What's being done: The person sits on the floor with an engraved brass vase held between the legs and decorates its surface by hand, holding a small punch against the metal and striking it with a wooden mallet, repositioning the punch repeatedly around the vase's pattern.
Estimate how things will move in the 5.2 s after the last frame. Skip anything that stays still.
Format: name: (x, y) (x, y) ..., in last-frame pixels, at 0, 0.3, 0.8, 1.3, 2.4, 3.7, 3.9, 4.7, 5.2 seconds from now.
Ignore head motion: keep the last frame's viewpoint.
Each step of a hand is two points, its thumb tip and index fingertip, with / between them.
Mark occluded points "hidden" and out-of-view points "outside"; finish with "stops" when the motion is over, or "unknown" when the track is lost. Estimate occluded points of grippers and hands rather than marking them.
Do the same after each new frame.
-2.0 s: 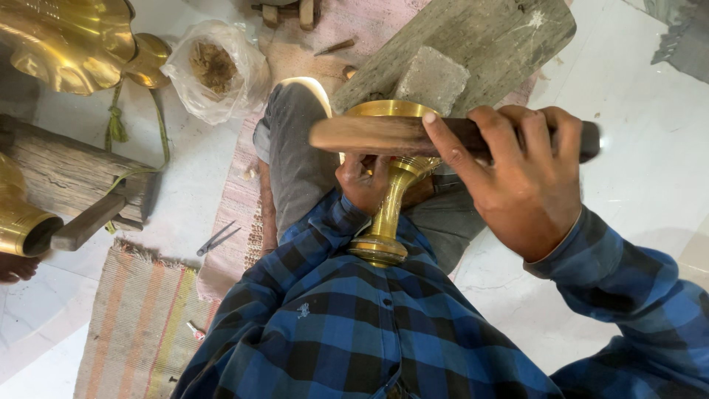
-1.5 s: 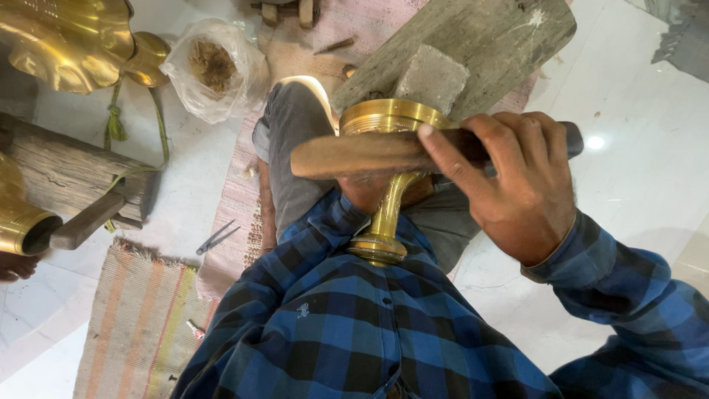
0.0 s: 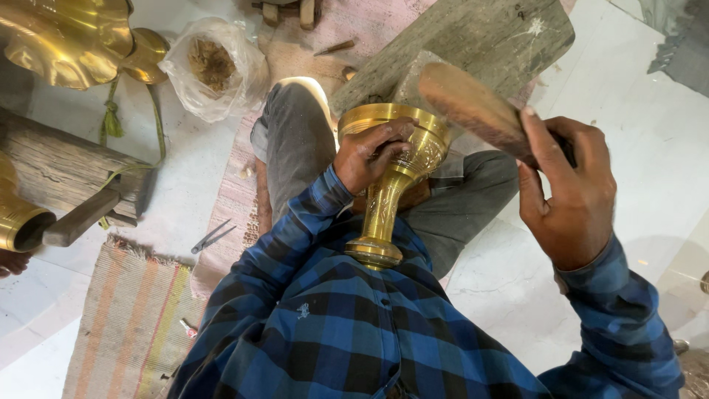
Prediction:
long wooden mallet: (498, 122) (519, 146) (514, 144) (512, 155) (455, 205) (517, 212) (540, 205) (490, 193) (472, 179)
small engraving punch: hidden hidden hidden hidden (446, 161) (448, 159) (448, 157) (445, 113) (437, 133)
left hand: (398, 146)/(407, 120) (400, 149)/(402, 124) (401, 149)/(400, 129) (400, 151)/(398, 129) (430, 166)/(462, 157) (429, 164)/(462, 155) (432, 163)/(461, 153) (438, 133)/(468, 98) (426, 152)/(453, 126)
right hand: (525, 163)/(528, 118) (536, 160)/(502, 130) (532, 161)/(496, 133) (531, 173)/(507, 141) (454, 227)/(473, 198) (502, 226)/(541, 201) (499, 226)/(535, 203) (480, 225)/(506, 193) (483, 205)/(497, 173)

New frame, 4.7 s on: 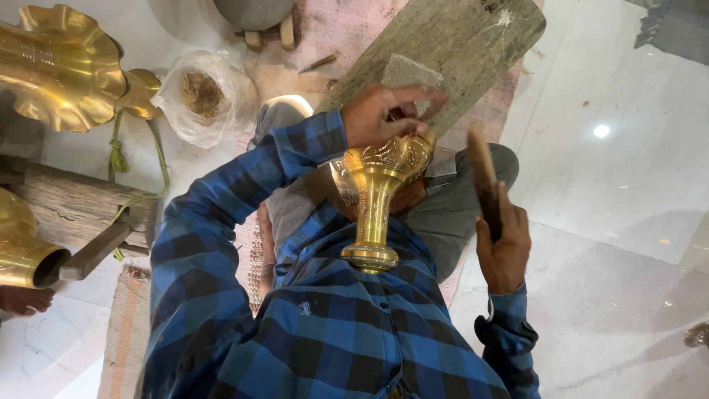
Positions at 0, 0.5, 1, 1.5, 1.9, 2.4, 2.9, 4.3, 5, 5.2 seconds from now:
long wooden mallet: (485, 186) (467, 174) (534, 133) (533, 129) (502, 124) (491, 121) (488, 130) (403, 233) (390, 234) (388, 230)
small engraving punch: (428, 113) (424, 132) (425, 132) (422, 131) (420, 128) (415, 131) (414, 134) (345, 188) (324, 187) (322, 188)
left hand: (424, 133)/(448, 95) (415, 153)/(438, 124) (411, 149)/(437, 118) (410, 148)/(434, 115) (409, 145)/(433, 114) (406, 145)/(423, 114) (405, 148)/(422, 119) (367, 205)/(352, 183) (343, 196)/(326, 173) (342, 199)/(326, 176)
right hand: (480, 219)/(501, 184) (480, 200)/(490, 166) (512, 177)/(532, 133) (516, 173)/(535, 131) (525, 161)/(526, 115) (520, 155)/(519, 114) (516, 159)/(519, 128) (393, 265)/(392, 236) (382, 257)/(397, 233) (381, 258)/(396, 235)

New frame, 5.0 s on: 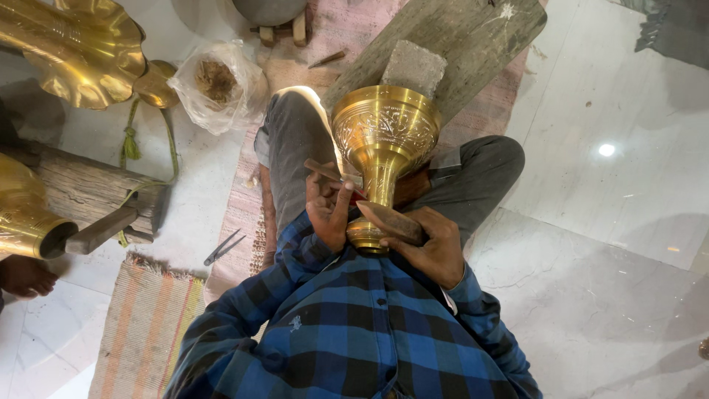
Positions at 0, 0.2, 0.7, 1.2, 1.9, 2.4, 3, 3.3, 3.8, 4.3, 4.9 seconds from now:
long wooden mallet: (393, 223) (392, 220) (407, 227) (410, 234) (470, 167) (500, 156) (532, 119) (539, 114) (556, 113) (510, 134) (569, 105)
small engraving punch: (329, 175) (328, 177) (341, 179) (344, 185) (432, 115) (442, 119) (441, 116) stops
left hand: (347, 184)/(332, 162) (347, 187)/(331, 166) (363, 191)/(347, 170) (366, 197)/(353, 178) (420, 132)/(443, 103) stops
right hand: (386, 245)/(401, 222) (384, 247)/(399, 225) (392, 258)/(402, 231) (393, 263)/(402, 239) (464, 197)/(484, 160) (496, 194)/(516, 156) (512, 164)/(539, 120) (514, 160)/(545, 114) (518, 163)/(550, 121) (523, 169)/(531, 127) (528, 157)/(566, 117)

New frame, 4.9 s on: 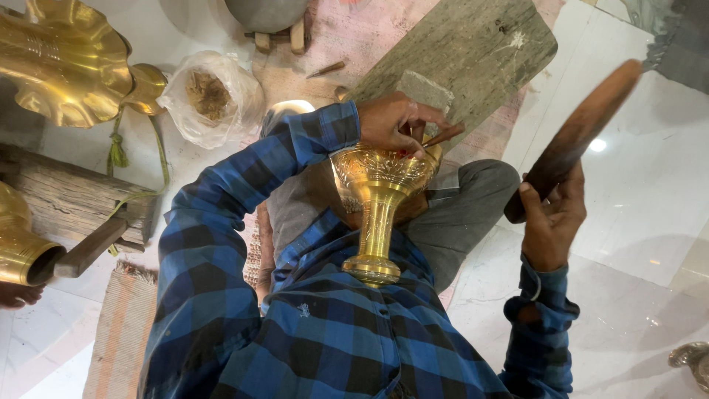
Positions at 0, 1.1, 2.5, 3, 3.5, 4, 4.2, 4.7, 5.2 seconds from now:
long wooden mallet: (573, 140) (516, 156) (534, 134) (563, 127) (520, 141) (536, 134) (511, 138) (516, 134) (511, 129)
small engraving punch: (441, 136) (441, 137) (444, 130) (441, 130) (443, 129) (443, 127) stops
right hand: (527, 188)/(568, 151) (530, 184)/(537, 149) (518, 172)/(547, 138) (529, 176)/(568, 136) (525, 175)/(539, 136) (534, 171)/(556, 136) (535, 178)/(536, 139) (528, 172)/(535, 138) (541, 167)/(535, 126)

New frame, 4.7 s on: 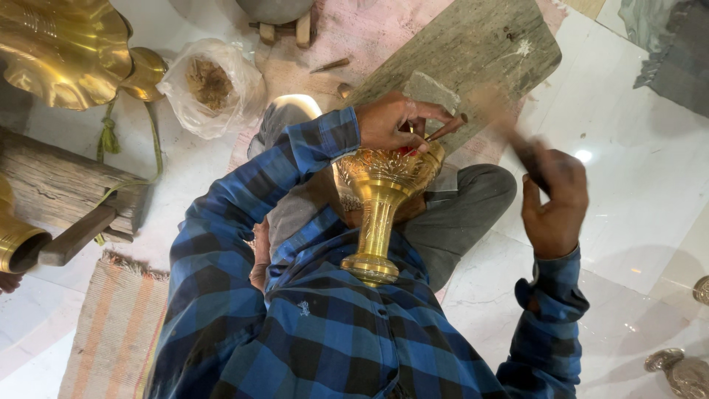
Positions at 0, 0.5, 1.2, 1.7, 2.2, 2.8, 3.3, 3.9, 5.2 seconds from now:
long wooden mallet: (517, 141) (512, 135) (550, 104) (553, 93) (564, 68) (520, 95) (518, 90) (515, 96) (519, 92)
small engraving punch: (444, 130) (443, 124) (438, 122) (436, 117) (434, 115) (430, 112) (426, 111) (423, 110) (417, 109)
left hand: (428, 150)/(456, 116) (428, 148)/(453, 114) (425, 144)/(449, 107) (423, 143)/(438, 102) (420, 141)/(434, 102) (422, 140)/(432, 101) (420, 136)/(427, 94) (415, 138)/(419, 98) (413, 137)/(416, 96)
right hand: (526, 179)/(536, 145) (538, 174)/(536, 133) (531, 158)/(565, 112) (542, 145)/(570, 101) (541, 135)/(576, 90) (539, 126)/(532, 84) (542, 128)/(529, 82) (550, 122)/(527, 82) (551, 112)/(520, 72)

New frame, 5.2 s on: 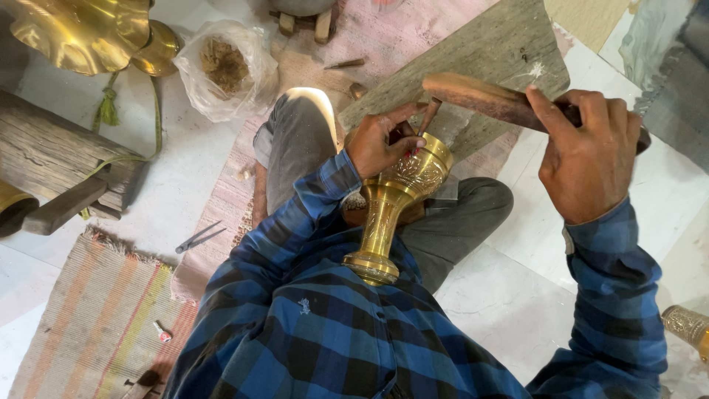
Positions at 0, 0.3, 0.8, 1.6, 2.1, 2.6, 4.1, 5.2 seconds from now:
long wooden mallet: (532, 111) (520, 89) (525, 73) (509, 81) (513, 100) (496, 70) (494, 71) (510, 129)
small engraving punch: (428, 116) (423, 117) (419, 118) (415, 119) (413, 120) (412, 120) (409, 120) (369, 99)
left hand: (421, 143)/(428, 104) (417, 147)/(419, 108) (415, 143)/(412, 105) (416, 144)/(412, 110) (415, 145)/(410, 108) (414, 143)/(410, 109) (412, 142)/(406, 107) (390, 121)/(372, 84)
right hand: (559, 133)/(536, 92) (546, 123)/(547, 74) (533, 122)/(548, 61) (541, 114)/(529, 57) (542, 117)/(499, 81) (526, 119)/(514, 63) (535, 114)/(524, 58) (519, 165)/(536, 126)

